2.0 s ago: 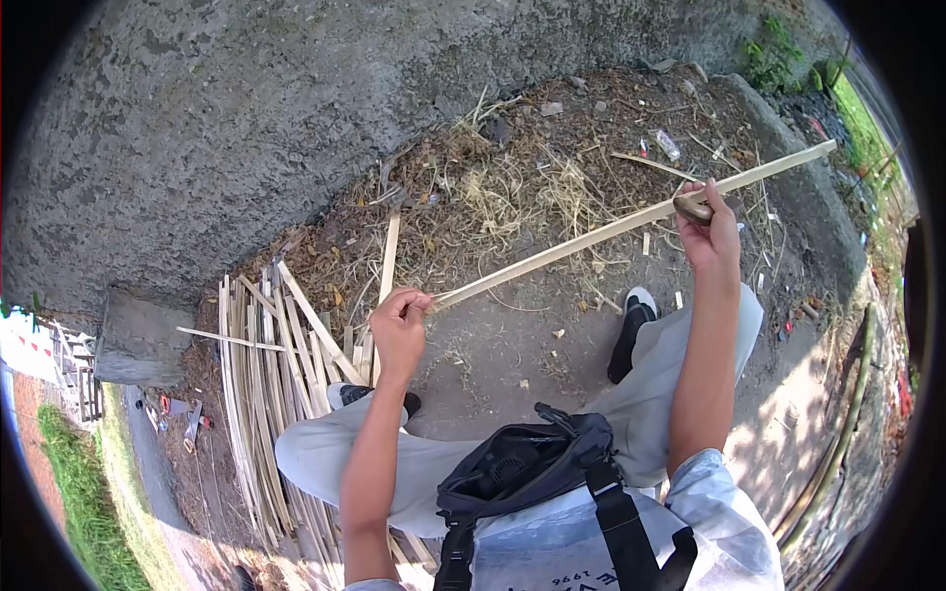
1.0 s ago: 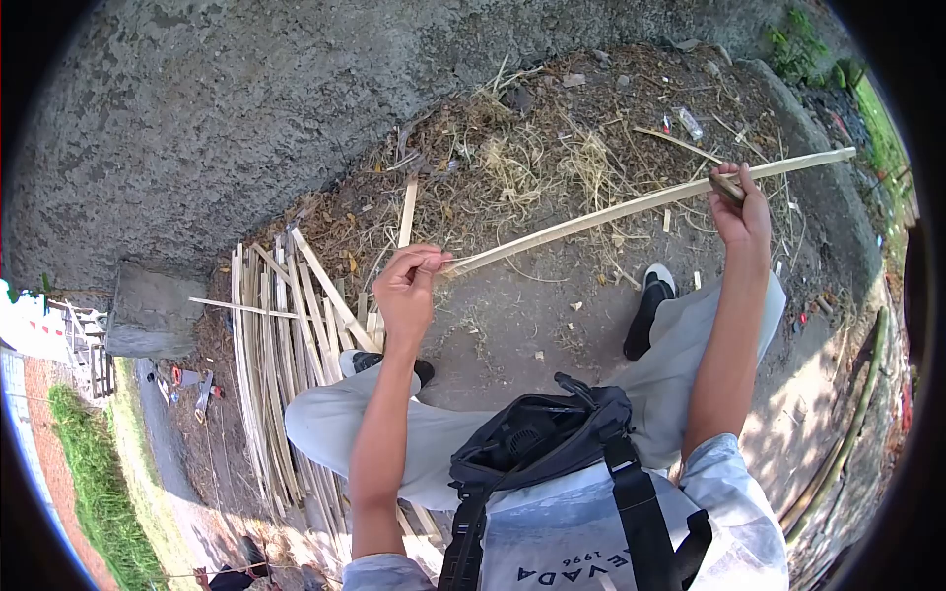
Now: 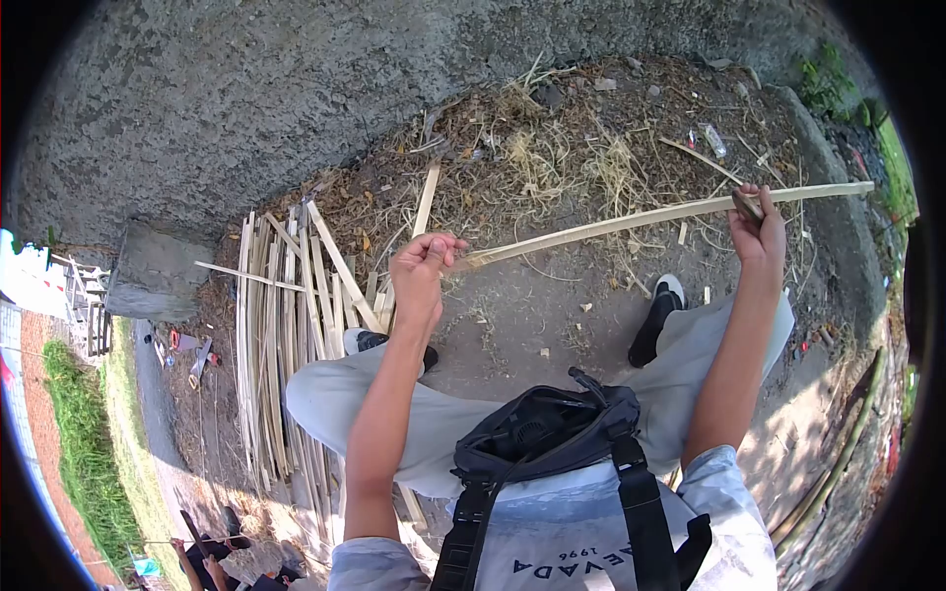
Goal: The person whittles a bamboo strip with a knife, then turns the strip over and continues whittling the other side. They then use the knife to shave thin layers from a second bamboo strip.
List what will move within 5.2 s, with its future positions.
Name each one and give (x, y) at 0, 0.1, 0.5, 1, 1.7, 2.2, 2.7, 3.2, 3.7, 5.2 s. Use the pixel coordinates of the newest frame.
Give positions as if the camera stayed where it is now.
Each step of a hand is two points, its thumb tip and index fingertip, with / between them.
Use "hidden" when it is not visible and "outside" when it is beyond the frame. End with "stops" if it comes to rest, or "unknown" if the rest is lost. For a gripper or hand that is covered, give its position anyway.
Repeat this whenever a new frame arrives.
long flat bamboo strip: (658, 216) (658, 217) (655, 211) (675, 212) (669, 212) (673, 215) (694, 224) (740, 217) (681, 194) (516, 149)
knife with dark blade and wooden handle: (748, 208) (748, 209) (754, 208) (750, 209) (744, 211) (733, 209) (719, 210) (779, 251) (749, 216) (611, 159)
left hand: (445, 238)/(453, 242) (431, 234)/(442, 236) (421, 226)/(422, 221) (495, 259)/(486, 239) (483, 249)/(482, 243) (485, 254)/(481, 249) (497, 261)/(495, 256) (649, 298)/(650, 292) (543, 300)/(515, 238) (428, 5)/(495, 75)
right hand: (764, 188)/(755, 185) (764, 189)/(755, 186) (769, 192)/(761, 188) (768, 189)/(758, 187) (760, 190)/(752, 188) (751, 192)/(745, 191) (757, 221)/(735, 217) (785, 228)/(772, 219) (773, 232)/(756, 221) (651, 211)/(628, 239)

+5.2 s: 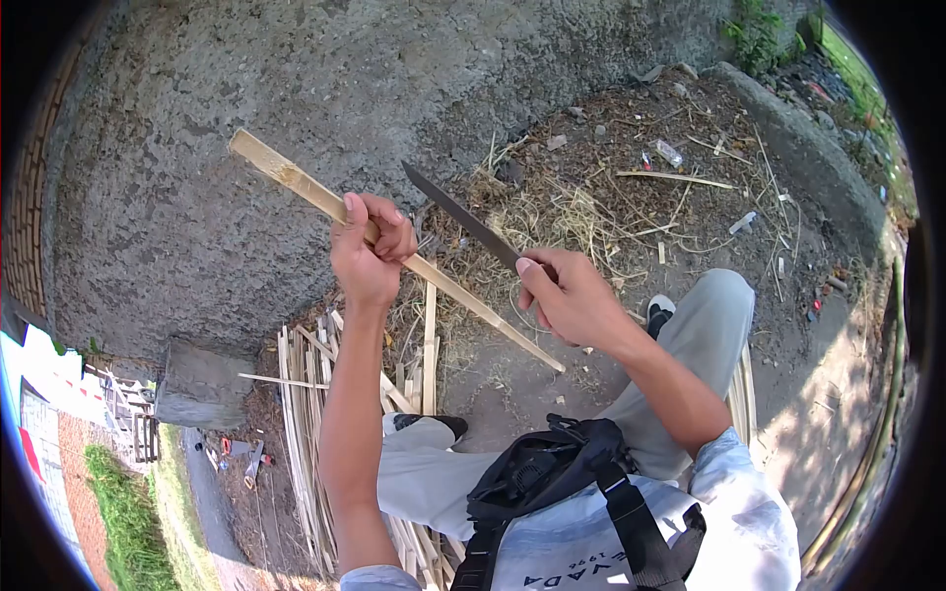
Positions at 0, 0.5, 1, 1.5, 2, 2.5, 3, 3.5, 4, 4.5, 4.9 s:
long flat bamboo strip: (411, 262) (414, 277) (392, 275) (375, 276) (369, 238) (362, 223) (378, 258) (380, 270) (365, 285) (357, 302) (354, 309)
knife with dark blade and wooden handle: (488, 239) (477, 306) (454, 303) (460, 315) (445, 260) (419, 254) (438, 285) (459, 304) (439, 310) (460, 329) (455, 340)
left hand: (340, 196)/(387, 223) (356, 212)/(372, 254) (324, 218)/(343, 258) (288, 227)/(324, 246) (322, 200)/(335, 194) (320, 176)/(330, 164) (306, 204)/(330, 217) (289, 220)/(308, 230) (278, 244)/(295, 254) (264, 263)/(281, 277) (251, 275)/(268, 289)
right hand: (525, 264)/(522, 289) (504, 323)/(510, 346) (485, 324)/(495, 346) (482, 328)/(494, 345) (473, 278)/(476, 298) (446, 270)/(464, 301) (467, 306)/(479, 329) (482, 320)/(493, 345) (465, 328)/(480, 352) (484, 347)/(496, 369) (475, 351)/(488, 363)

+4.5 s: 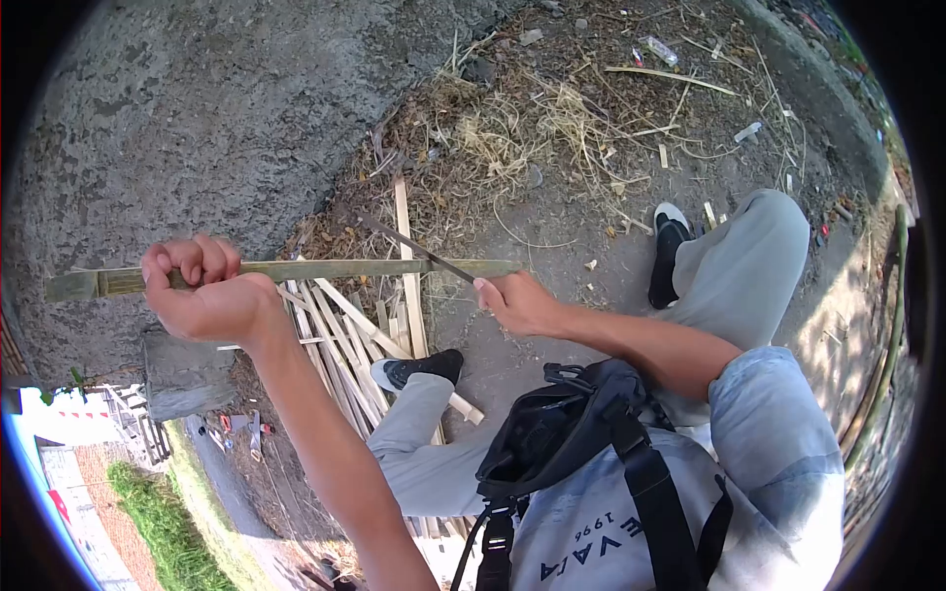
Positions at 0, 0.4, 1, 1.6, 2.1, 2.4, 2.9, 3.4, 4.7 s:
long flat bamboo strip: (293, 270) (295, 279) (328, 282) (343, 278) (342, 279) (339, 279) (329, 233) (284, 201) (264, 209)
knife with dark blade and wooden handle: (446, 264) (444, 283) (485, 263) (533, 239) (527, 224) (527, 220) (530, 195) (428, 185) (495, 245)
left hand: (146, 256)/(176, 267) (142, 277)/(172, 286) (147, 284)/(173, 295) (144, 273)/(180, 292) (145, 278)/(181, 293) (146, 275)/(181, 296) (138, 220)/(166, 198) (155, 139)/(197, 125) (164, 138)/(192, 155)
right hand: (481, 284)/(499, 309) (473, 295)/(489, 306) (510, 299)/(526, 295) (544, 261)/(548, 256) (544, 258)/(552, 257) (542, 257)/(546, 248) (547, 242)/(560, 247) (478, 207)/(477, 236) (498, 250)/(522, 272)

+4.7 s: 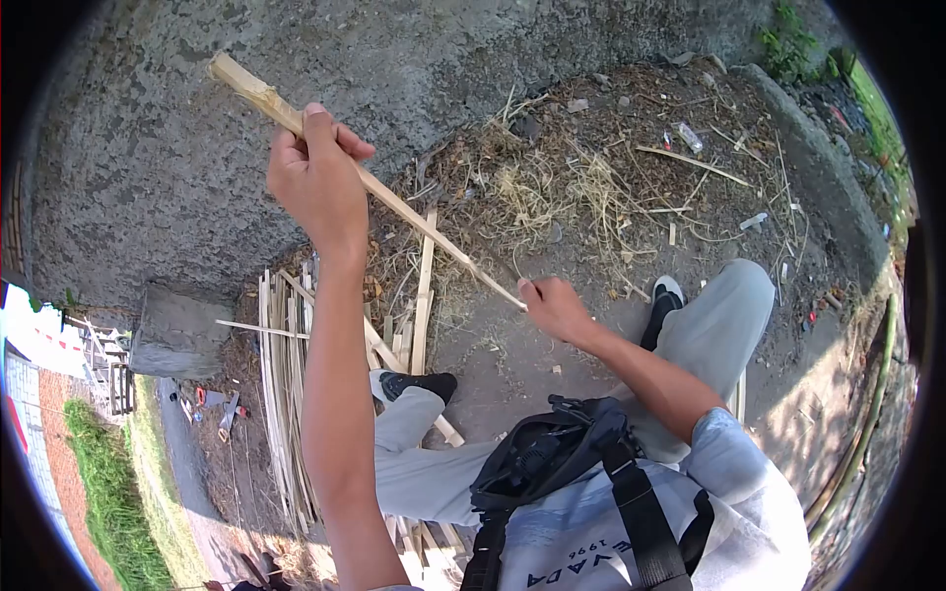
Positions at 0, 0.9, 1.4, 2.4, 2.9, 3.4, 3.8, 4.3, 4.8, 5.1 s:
long flat bamboo strip: (380, 192) (414, 188) (432, 208) (454, 204) (436, 212) (408, 219) (378, 199) (435, 196) (451, 199) (417, 199)
knife with dark blade and wooden handle: (520, 278) (450, 201) (474, 221) (488, 243) (494, 267) (523, 299) (503, 249) (473, 226) (505, 270) (494, 267)
left hand: (317, 106)/(334, 129) (348, 85)/(365, 113) (338, 113)/(381, 127) (358, 106)/(397, 131) (318, 121)/(363, 137) (284, 143)/(330, 159) (265, 151)/(318, 134) (353, 105)/(377, 130) (368, 101)/(391, 131) (321, 121)/(355, 145)
right hand: (523, 282)/(537, 305) (484, 230)/(496, 274) (512, 237)/(506, 285) (514, 273)/(506, 289) (519, 293)/(519, 309) (536, 318)/(541, 342) (524, 271)/(526, 293) (507, 257)/(509, 291) (524, 297)/(521, 315) (518, 294)/(516, 316)

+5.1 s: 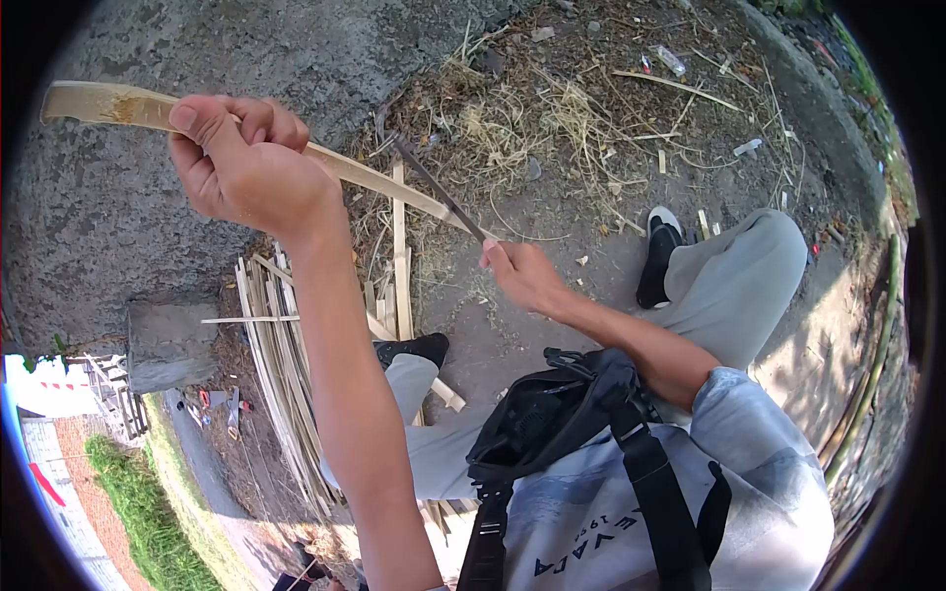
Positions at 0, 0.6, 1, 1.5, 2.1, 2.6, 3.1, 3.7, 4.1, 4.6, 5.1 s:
long flat bamboo strip: (322, 158) (312, 204) (314, 214) (309, 224) (313, 217) (286, 213) (323, 167) (323, 171) (336, 161) (323, 168) (357, 183)
knife with dark blade and wooden handle: (463, 219) (490, 250) (478, 250) (522, 275) (527, 283) (506, 221) (485, 242) (450, 226) (487, 235) (483, 238) (496, 256)
left hand: (173, 99)/(230, 112) (137, 197)/(197, 174) (137, 220)/(195, 192) (132, 233)/(187, 201) (134, 236)/(187, 202) (133, 222)/(189, 193) (161, 122)/(227, 126) (161, 131)/(223, 140) (167, 118)/(234, 130) (165, 133)/(223, 139) (174, 116)/(234, 118)
right hand: (495, 247)/(497, 271) (500, 267)/(508, 286) (497, 270)/(498, 289) (524, 287)/(533, 306) (529, 296)/(535, 323) (516, 243)/(521, 274) (495, 253)/(498, 286) (484, 257)/(487, 286) (502, 242)/(487, 267) (495, 251)/(487, 281) (495, 270)/(503, 287)

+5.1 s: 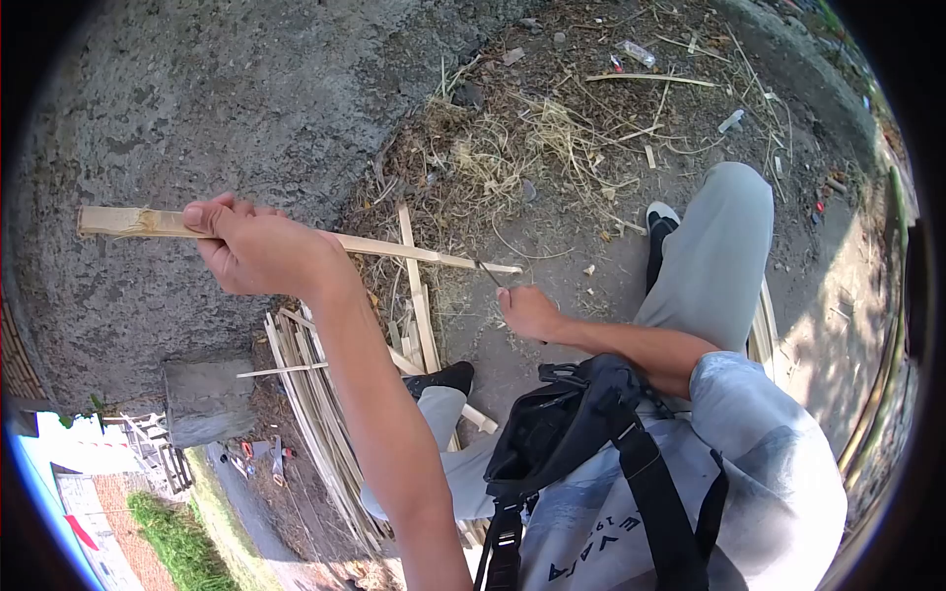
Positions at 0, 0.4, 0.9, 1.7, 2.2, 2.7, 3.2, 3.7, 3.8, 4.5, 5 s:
long flat bamboo strip: (337, 241) (325, 246) (349, 228) (372, 228) (380, 225) (334, 228) (325, 298) (326, 318) (329, 321) (320, 328) (337, 344)
knife with dark blade and wooden handle: (495, 281) (500, 281) (490, 276) (456, 260) (450, 260) (423, 259) (489, 288) (499, 320) (494, 310) (474, 305) (509, 296)
left hand: (189, 209)/(234, 205) (180, 231)/(227, 228) (194, 188)/(246, 191) (202, 172)/(254, 164) (204, 189)/(259, 181) (191, 202)/(238, 192) (188, 301)/(222, 307) (187, 346)/(221, 349) (191, 352)/(223, 354) (195, 362)/(227, 363) (205, 394)/(240, 398)
right hand: (496, 293)/(507, 308) (503, 293)/(515, 320) (495, 296)/(507, 318) (480, 288)/(490, 304) (472, 275)/(485, 291) (466, 290)/(484, 312) (511, 319)/(522, 311) (491, 329)/(505, 325) (497, 323)/(514, 321) (497, 318)/(511, 326) (517, 312)/(532, 318)

